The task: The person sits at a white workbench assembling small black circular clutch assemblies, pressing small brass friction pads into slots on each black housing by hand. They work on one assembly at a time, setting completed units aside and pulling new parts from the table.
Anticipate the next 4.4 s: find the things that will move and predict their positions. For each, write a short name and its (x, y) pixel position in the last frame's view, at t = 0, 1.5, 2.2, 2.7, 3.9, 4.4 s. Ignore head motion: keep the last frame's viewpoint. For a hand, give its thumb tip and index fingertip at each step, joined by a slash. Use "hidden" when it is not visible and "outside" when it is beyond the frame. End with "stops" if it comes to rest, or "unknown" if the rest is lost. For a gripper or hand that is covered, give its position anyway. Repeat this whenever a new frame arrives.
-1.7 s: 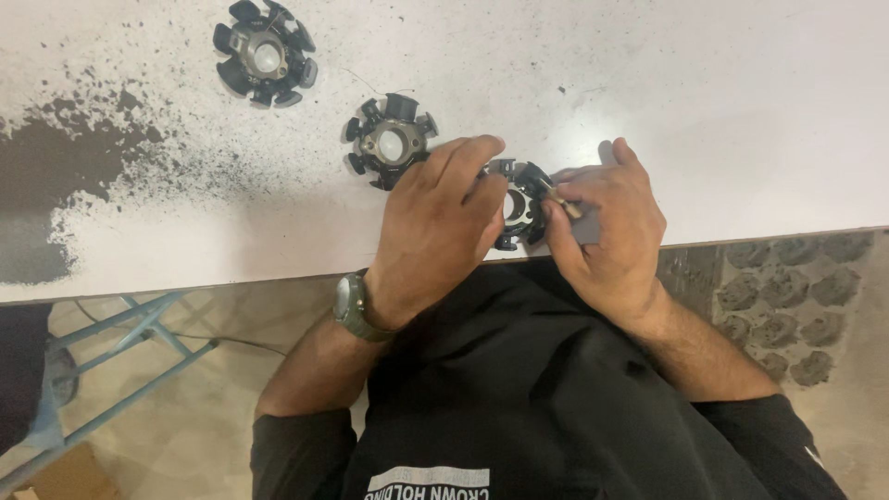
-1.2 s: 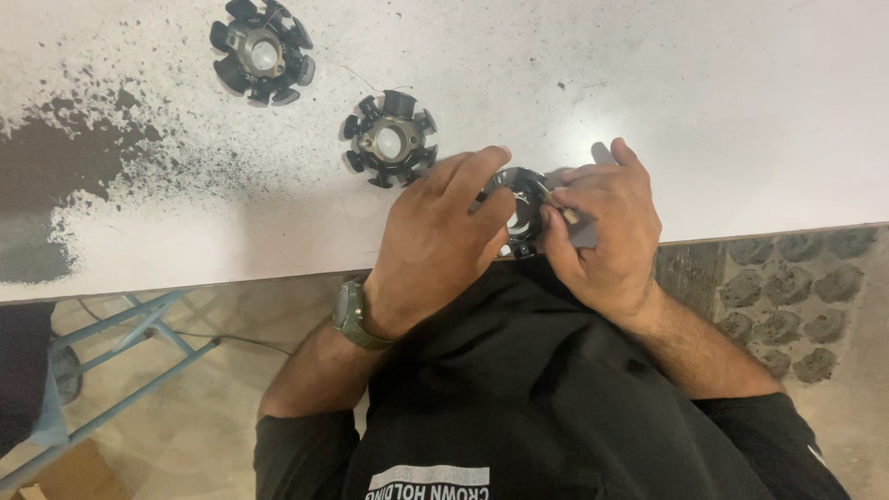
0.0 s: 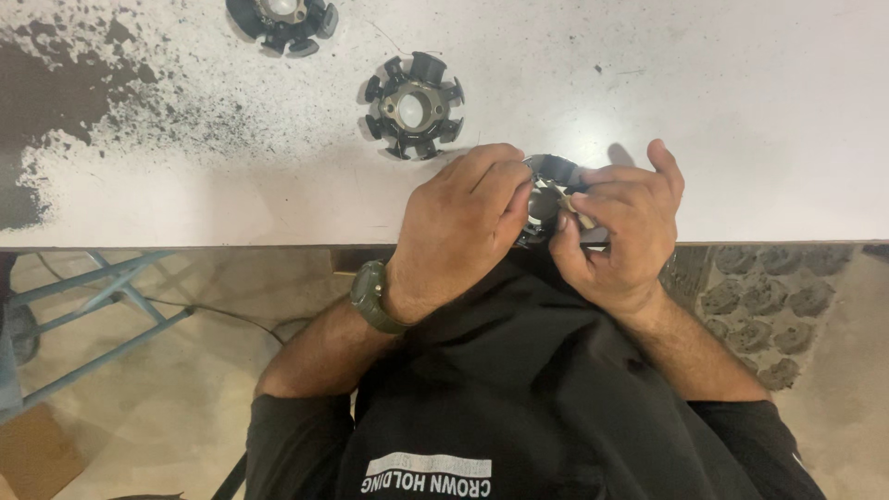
small blade with taped handle: (578, 212) (757, 111) (569, 181) (586, 196) (565, 213) (564, 210)
black circular housing with metal hub: (547, 200) (721, 115) (729, 121) stops
black circular housing with metal hub: (413, 106) (509, 171) (512, 182) (521, 183) (520, 189) (522, 192)
left hand: (526, 190)/(524, 170) (537, 219)/(503, 92) (436, 163)/(421, 157) (536, 176)/(538, 158) (526, 190)/(521, 174) (529, 201)/(519, 187)
right hand: (566, 209)/(578, 200) (749, 142)/(769, 122) (561, 183)/(575, 168) (574, 193)/(595, 179) (554, 209)/(567, 199) (552, 208)/(562, 194)

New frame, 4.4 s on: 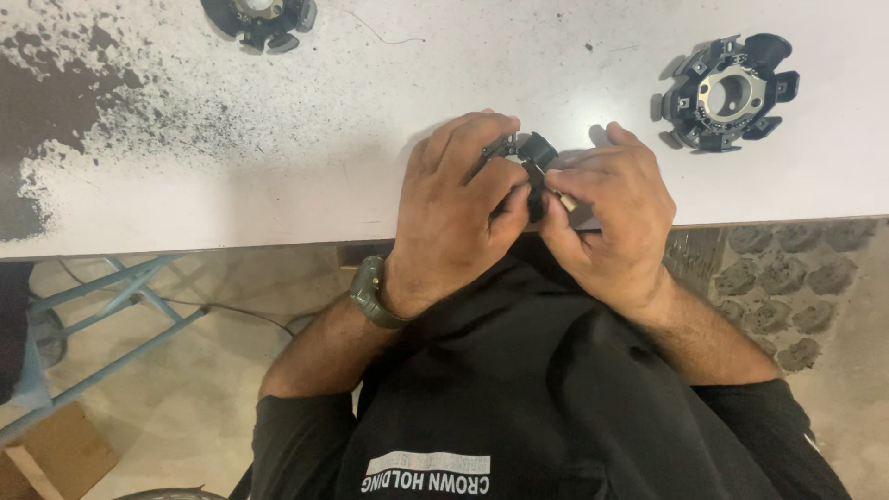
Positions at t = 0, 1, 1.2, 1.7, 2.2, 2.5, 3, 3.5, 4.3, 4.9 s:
small blade with taped handle: (560, 194) (557, 198) (570, 200) (570, 180) (555, 202) (559, 196) (560, 198) (552, 196) (742, 109) (681, 177)
black circular housing with metal hub: (517, 178) (521, 174) (517, 176) (509, 176) (520, 186) (521, 185) (523, 184) (521, 183) (698, 110) (714, 101)
black circular housing with metal hub: (258, 11) (258, 11) (258, 11) (258, 11) (258, 11) (258, 11) (258, 11) (258, 11) (258, 11) (509, 165)
left hand: (523, 187)/(512, 173) (516, 176)/(514, 164) (513, 172)/(497, 154) (491, 168)/(492, 155) (502, 171)/(499, 151) (502, 177)/(495, 161) (501, 178)/(490, 165) (494, 183)/(488, 166) (378, 144)/outside (546, 203)/(537, 131)
right hand: (548, 193)/(556, 178) (552, 191)/(554, 182) (560, 194)/(569, 183) (558, 176)/(568, 159) (543, 197)/(549, 185) (545, 193)/(553, 182) (550, 193)/(556, 182) (543, 189)/(548, 182) (742, 136)/(752, 123) (668, 181)/(706, 172)

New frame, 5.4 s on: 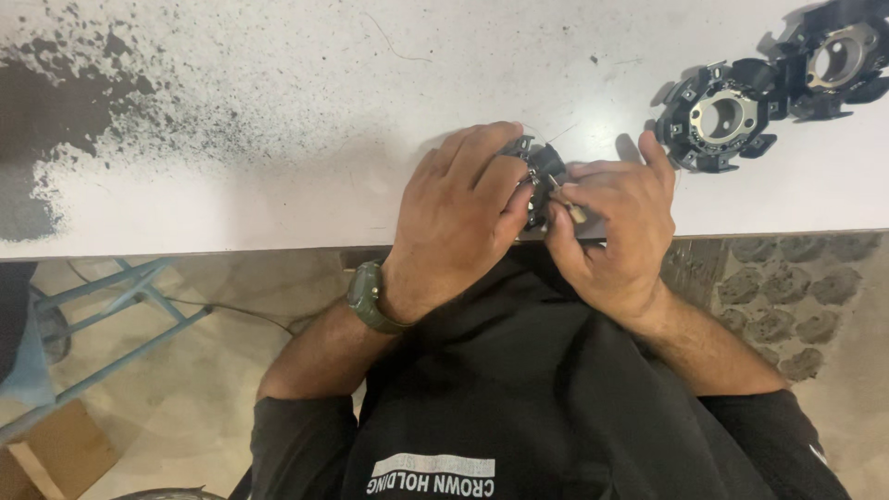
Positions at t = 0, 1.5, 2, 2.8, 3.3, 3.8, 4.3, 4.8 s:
small blade with taped handle: (571, 206) (570, 206) (581, 188) (562, 209) (559, 210) (570, 118) (513, 48) (513, 48)
black circular housing with metal hub: (720, 117) (720, 117) (720, 117) (720, 117) (720, 117) (720, 117) (720, 117) (766, 112)
black circular housing with metal hub: (522, 183) (523, 185) (521, 190) (527, 196) (527, 196) (536, 188) (678, 136) (761, 100)
left hand: (527, 193)/(517, 166) (525, 182)/(518, 173) (515, 175)/(514, 156) (508, 183)/(509, 164) (502, 193)/(498, 179) (442, 142)/(440, 138) (418, 150)/(406, 142) (412, 152)/(402, 140)
right hand: (558, 203)/(570, 192) (562, 200)/(564, 190) (567, 182)/(580, 170) (548, 204)/(559, 196) (546, 202)/(553, 197) (574, 149)/(607, 124) (601, 187)/(646, 162) (679, 142)/(744, 123)

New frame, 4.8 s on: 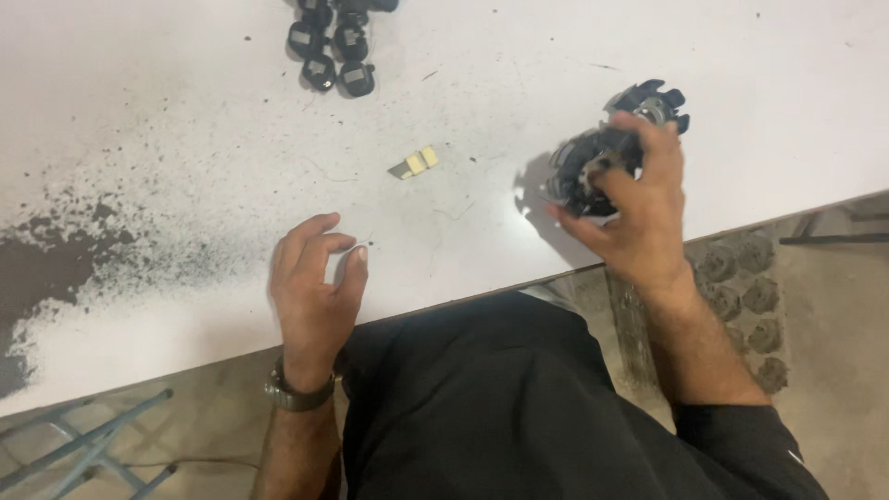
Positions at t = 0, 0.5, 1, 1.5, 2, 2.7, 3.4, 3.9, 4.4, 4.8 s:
small blade with taped handle: (414, 164) (414, 164) (414, 164) (414, 164) (414, 164) (488, 118) (506, 214) (479, 218) (473, 246) (531, 188)
black circular housing with metal hub: (647, 115) (549, 198) (804, 36) hidden hidden hidden hidden hidden hidden hidden
black circular housing with metal hub: (597, 175) (564, 191) (819, 30) hidden hidden hidden hidden hidden hidden hidden
black circular housing with metal hub: (599, 168) (553, 190) (820, 27) hidden hidden hidden hidden hidden hidden hidden
black circular housing with metal hub: hidden hidden hidden hidden hidden hidden outside outside (137, 271) (246, 228)
left hand: (357, 252)/(346, 244) (351, 259)/(342, 250) (348, 261)/(340, 251) (352, 280)/(349, 269) (400, 266)/(380, 232) (375, 162)/(309, 77) (396, 20)/outside (410, 42)/outside unknown
right hand: (560, 206)/(596, 184) (522, 231)/(555, 197) (766, 63)/outside (768, 103)/(785, 86) (477, 174)/(465, 158) (507, 117)/(509, 120) (526, 206)/(507, 218) (496, 206)/(492, 216) (493, 232)/(488, 244) (533, 202)/(537, 193)

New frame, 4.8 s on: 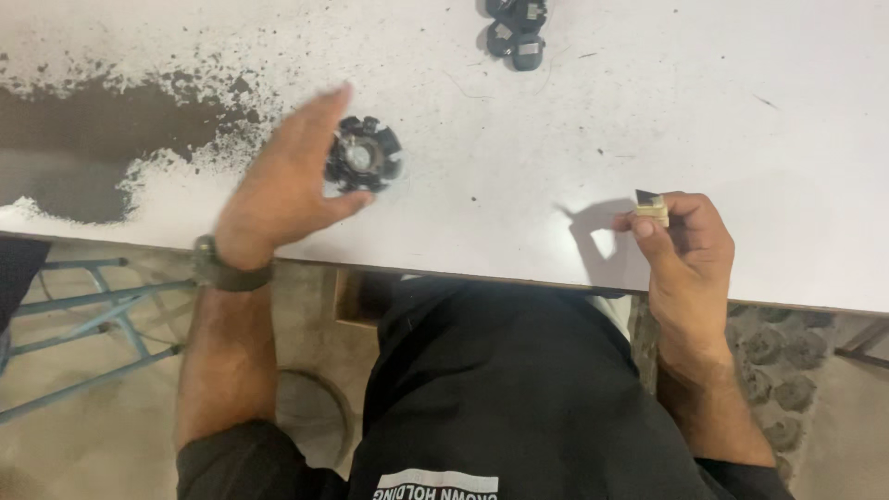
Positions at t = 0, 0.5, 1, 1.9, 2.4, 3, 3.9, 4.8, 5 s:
small blade with taped handle: (650, 208) (642, 240) (594, 251) (577, 268) (574, 269) (577, 265) (596, 263) (585, 254) (585, 250)
black circular housing with metal hub: (361, 154) (558, 237) (552, 242) (548, 241) stops
left hand: (368, 197)/(337, 84) (563, 293)/(568, 203) (544, 247)/(532, 237) (540, 243)/(541, 228) (546, 245)/(542, 234) (548, 244)/(541, 237) (533, 239)/(523, 223) (537, 240)/(534, 223) (536, 240)/(536, 222)
right hand: (641, 223)/(647, 216) (631, 251)/(665, 235) (577, 249)/(596, 234) (565, 267)/(580, 254) (563, 266)/(575, 255) (566, 263)/(576, 252) (582, 261)/(597, 252) (570, 247)/(583, 233) (568, 246)/(580, 233)

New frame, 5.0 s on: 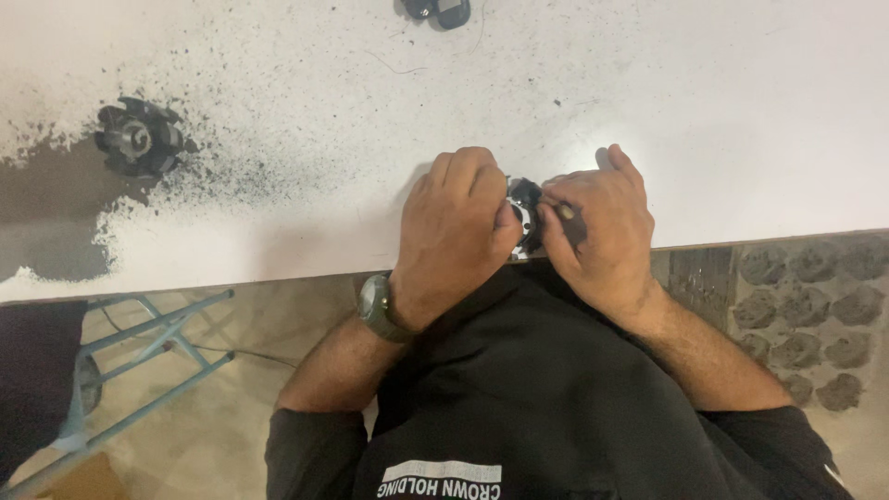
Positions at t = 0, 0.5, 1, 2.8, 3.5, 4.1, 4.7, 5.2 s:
small blade with taped handle: (561, 208) (560, 215) (550, 236) (712, 133) (769, 108) (549, 224) stops
black circular housing with metal hub: (508, 218) (506, 221) (513, 221) (678, 135) (730, 112) (715, 115) stops
black circular housing with metal hub: (139, 137) (139, 137) (139, 137) hidden (492, 204) stops
right hand: (547, 205)/(554, 190) (543, 211)/(551, 196) (539, 231)/(544, 224) (720, 156)/(726, 139) (759, 125)/(784, 110) (541, 227)/(547, 210) (541, 219)/(543, 205) (535, 223)/(535, 208)

